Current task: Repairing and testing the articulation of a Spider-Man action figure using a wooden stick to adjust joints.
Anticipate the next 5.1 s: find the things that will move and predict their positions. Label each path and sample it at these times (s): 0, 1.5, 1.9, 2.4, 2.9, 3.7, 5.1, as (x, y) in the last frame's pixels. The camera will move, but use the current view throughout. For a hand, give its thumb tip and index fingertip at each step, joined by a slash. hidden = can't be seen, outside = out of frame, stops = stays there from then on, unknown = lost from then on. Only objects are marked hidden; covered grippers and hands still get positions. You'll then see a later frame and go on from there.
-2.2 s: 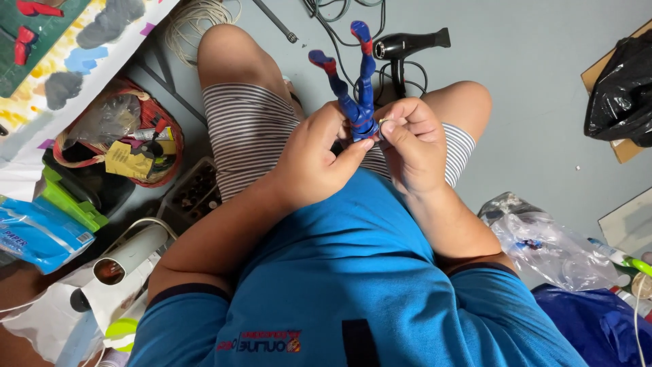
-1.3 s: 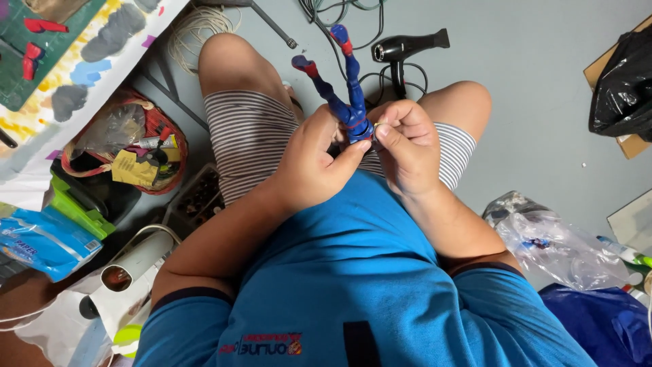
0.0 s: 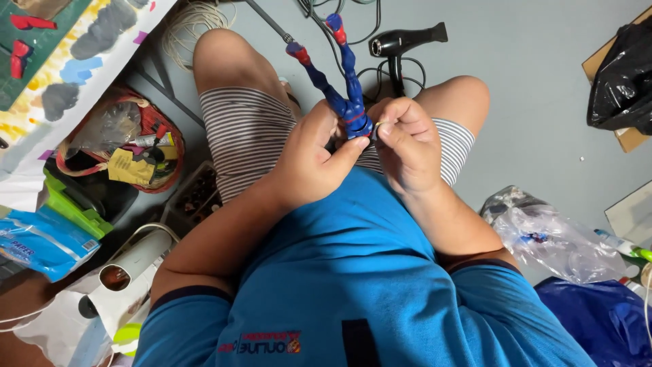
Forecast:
left hand: (362, 131)/(357, 120) (364, 133)/(356, 126) (363, 132)/(357, 124) (363, 132)/(358, 122) (361, 132)/(357, 124) (360, 134)/(357, 126) (370, 145)/(377, 133)
right hand: (380, 124)/(385, 121) (378, 122)/(386, 123) (379, 121)/(389, 121) (379, 122)/(388, 123) (377, 124)/(385, 125) (380, 121)/(389, 122) (377, 137)/(386, 134)

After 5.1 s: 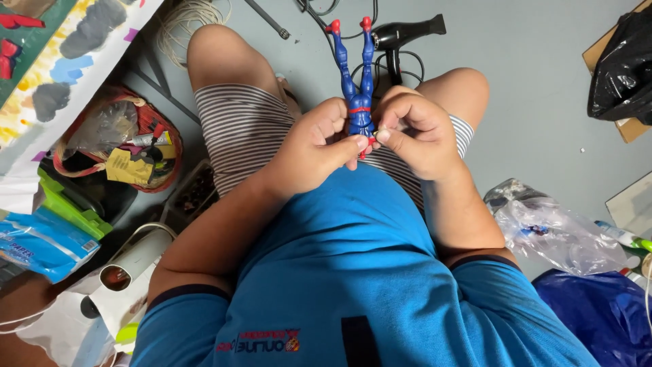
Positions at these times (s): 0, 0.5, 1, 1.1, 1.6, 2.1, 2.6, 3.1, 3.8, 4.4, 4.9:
small folded piece of sandpaper: (377, 133) (377, 134) (375, 134) (374, 132) (377, 131) (379, 130) (373, 132) (376, 131) (379, 133) (388, 124) (386, 127)
left hand: (368, 140)/(375, 128) (367, 140)/(375, 128) (366, 140)/(373, 129) (366, 139)/(373, 128) (367, 140)/(373, 128) (367, 141)/(372, 129) (366, 140)/(373, 127) (366, 140)/(372, 128) (368, 142)/(374, 129) (369, 142)/(374, 125) (364, 136)/(360, 123)

